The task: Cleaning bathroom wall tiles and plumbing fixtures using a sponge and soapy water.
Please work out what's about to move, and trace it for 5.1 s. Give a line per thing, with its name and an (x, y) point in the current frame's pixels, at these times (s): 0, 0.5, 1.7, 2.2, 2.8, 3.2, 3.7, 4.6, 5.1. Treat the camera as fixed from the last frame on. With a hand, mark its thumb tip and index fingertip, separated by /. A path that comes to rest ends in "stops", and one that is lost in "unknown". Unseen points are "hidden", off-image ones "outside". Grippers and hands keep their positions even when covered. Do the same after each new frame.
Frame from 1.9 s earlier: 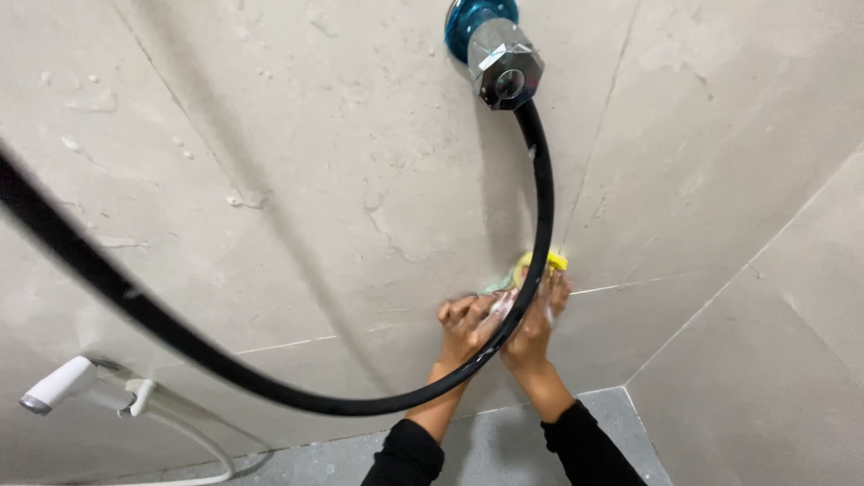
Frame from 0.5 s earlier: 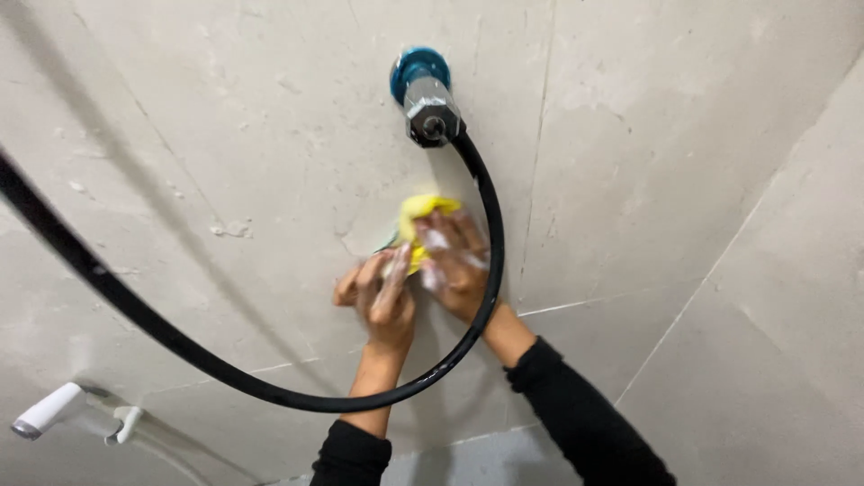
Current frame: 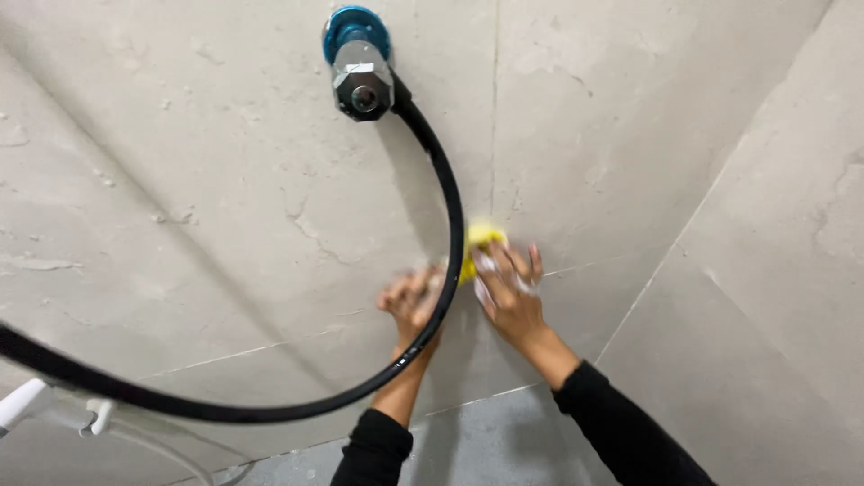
yellow sponge with green scouring side: (473, 252) (441, 280) (476, 266) (515, 266) outside outside outside outside outside
left hand: (439, 287)/(444, 272) (410, 295)/(423, 285) (436, 287)/(446, 279) (473, 298)/(494, 274) outside outside outside outside outside
right hand: (479, 278)/(474, 253) (469, 304)/(458, 278) (497, 289)/(494, 270) (515, 286)/(523, 269) (531, 446)/(523, 430) outside outside outside outside

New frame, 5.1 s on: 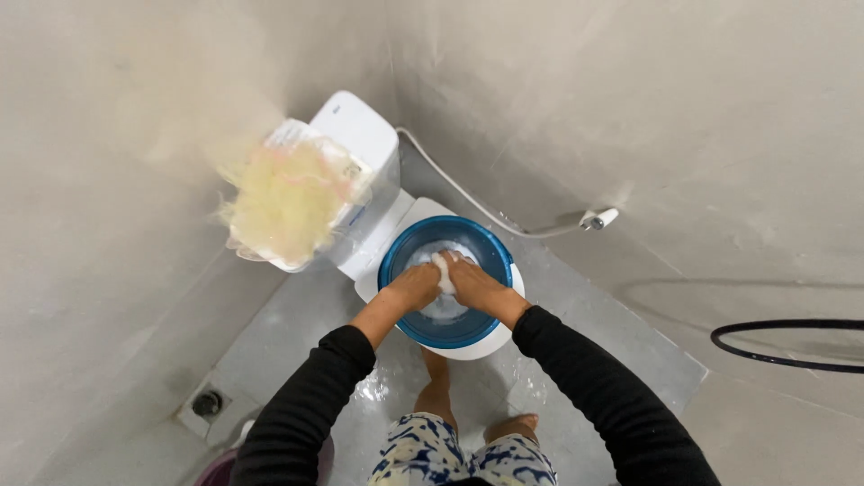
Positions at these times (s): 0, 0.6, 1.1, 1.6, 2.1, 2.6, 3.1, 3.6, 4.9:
yellow sponge with green scouring side: (443, 274) (423, 259) (516, 211) (745, 339) (825, 391) (786, 351) (763, 346) (786, 349) (843, 388)
left hand: (439, 290)/(434, 284) (423, 272)/(412, 259) (493, 222)/(527, 182) (710, 341)/(754, 318) (813, 406)/(826, 373) (751, 349)/(743, 335) (732, 335)/(738, 337) (750, 338)/(755, 339) (788, 385)/(812, 372)
right hand: (455, 287)/(436, 258) (431, 267)/(433, 253) (515, 241)/(530, 191) (739, 366)/(767, 329) (830, 417)/(851, 392) (790, 367)/(831, 360) (753, 343)/(771, 344) (775, 351)/(801, 365) (831, 389)/(854, 396)

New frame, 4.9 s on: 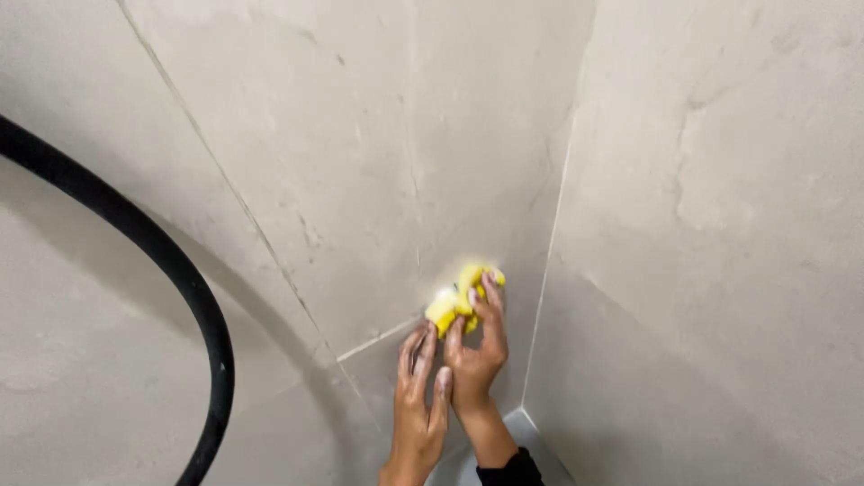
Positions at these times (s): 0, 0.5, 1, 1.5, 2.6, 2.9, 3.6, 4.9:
yellow sponge with green scouring side: (460, 298) (498, 298) (514, 328) (495, 301) (447, 343) (446, 335) (437, 325) (442, 322)
left hand: (442, 367)/(430, 327) (482, 370)/(472, 334) (474, 362)/(479, 341) (450, 371)/(468, 334) (388, 375)/(411, 373) (327, 376)/(394, 354) (354, 341)/(399, 330) (389, 341)/(403, 329)
right hand: (464, 311)/(471, 293) (499, 312)/(518, 293) (498, 335)/(520, 319) (490, 313)/(512, 288) (439, 354)/(451, 339) (441, 348)/(452, 333) (435, 336)/(459, 302) (439, 332)/(450, 308)

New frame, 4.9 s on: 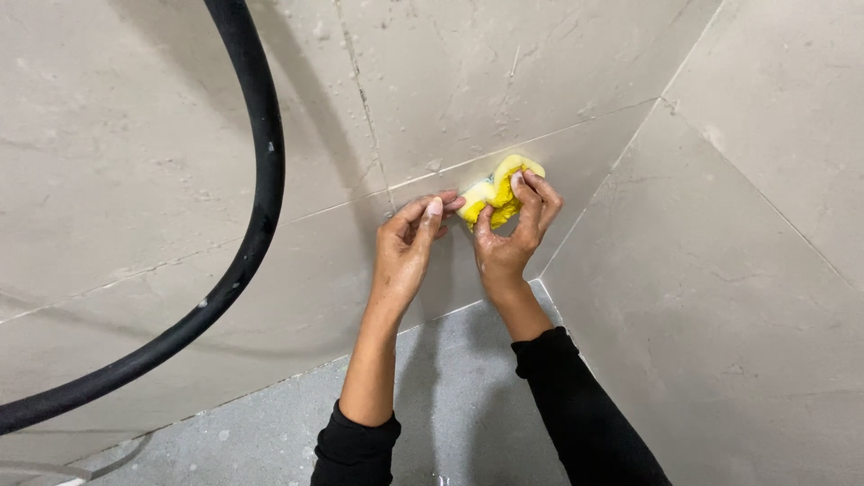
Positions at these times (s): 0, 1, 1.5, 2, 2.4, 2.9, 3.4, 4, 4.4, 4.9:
yellow sponge with green scouring side: (498, 193) (499, 193) (492, 194) (487, 193) (483, 193) (472, 193) (453, 195) (432, 204) (414, 236) (383, 207)
left hand: (437, 202)/(452, 193) (440, 208)/(454, 196) (433, 207)/(448, 197) (427, 208)/(443, 199) (422, 208)/(438, 201) (412, 207)/(428, 199) (391, 207)/(409, 206) (382, 214)/(396, 217) (383, 236)/(382, 233) (341, 242)/(348, 226)
right hand: (490, 204)/(513, 176) (491, 206)/(509, 177) (483, 206)/(501, 177) (477, 208)/(491, 176) (473, 206)/(484, 172) (464, 206)/(470, 172) (445, 212)/(447, 175) (427, 227)/(420, 195) (413, 260)/(399, 238) (383, 230)/(361, 207)

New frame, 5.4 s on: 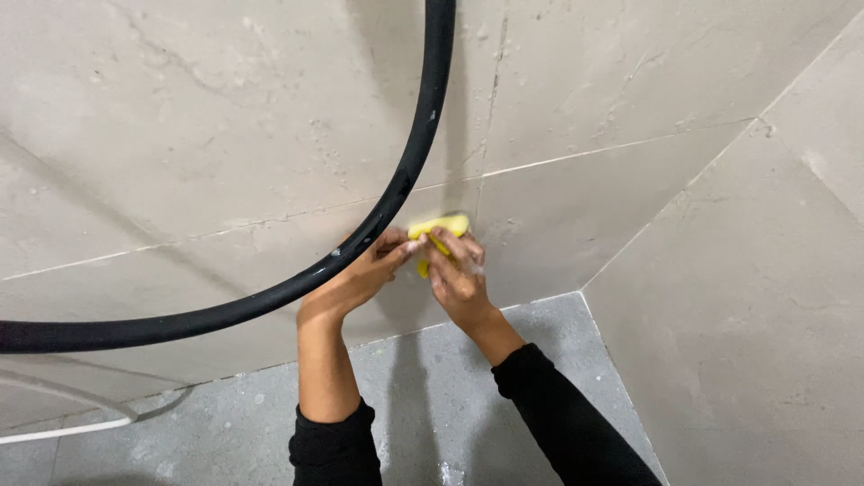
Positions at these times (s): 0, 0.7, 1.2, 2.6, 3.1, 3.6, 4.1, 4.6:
yellow sponge with green scouring side: (437, 239) (433, 255) (447, 253) (491, 248) (498, 242) (515, 240) (507, 255) (504, 281)
left hand: (414, 240)/(416, 239) (419, 257)/(406, 276) (439, 253)/(423, 274) (484, 251)/(471, 267) (478, 281)/(471, 282) (488, 276)/(487, 269) (485, 277)/(489, 274) (474, 299)/(476, 296)
right hand: (436, 260)/(424, 240) (438, 276)/(416, 257) (457, 275)/(434, 261) (502, 264)/(481, 252) (499, 258)/(509, 234) (515, 256)/(507, 239) (513, 271)/(503, 256) (502, 295)/(506, 278)

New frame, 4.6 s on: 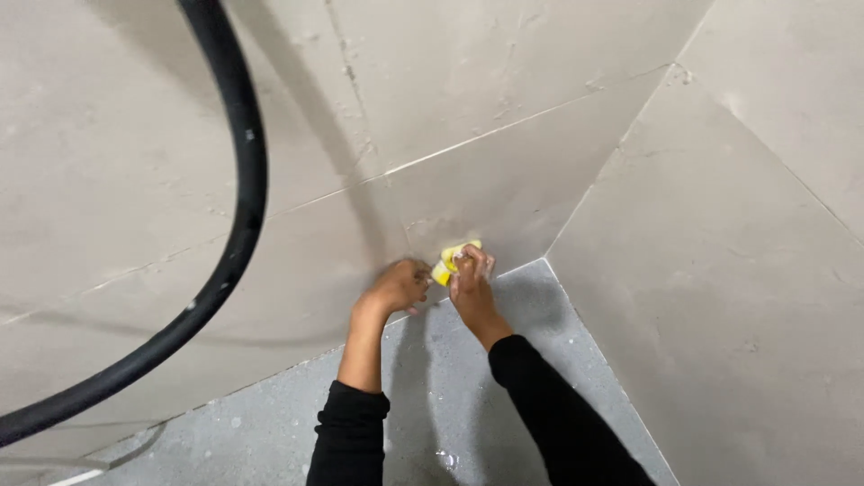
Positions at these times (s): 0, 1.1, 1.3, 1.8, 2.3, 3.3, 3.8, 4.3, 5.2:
yellow sponge with green scouring side: (455, 261) (501, 223) (507, 175) (517, 244) (544, 201) (482, 286) (470, 274) (520, 224) (460, 200)
left hand: (426, 285)/(428, 281) (472, 237)/(475, 236) (449, 207)/(474, 202) (496, 247)/(506, 253) (482, 217)/(509, 226) (452, 295)/(458, 293) (416, 287)/(423, 289) (429, 285)/(435, 289) (420, 287)/(424, 287)
right hand: (457, 275)/(456, 257) (501, 229)/(518, 223) (509, 187)/(534, 169) (518, 249)/(532, 246) (530, 206)/(568, 192) (487, 283)/(490, 280) (476, 276)/(477, 276) (534, 233)/(539, 224) (467, 190)/(449, 190)

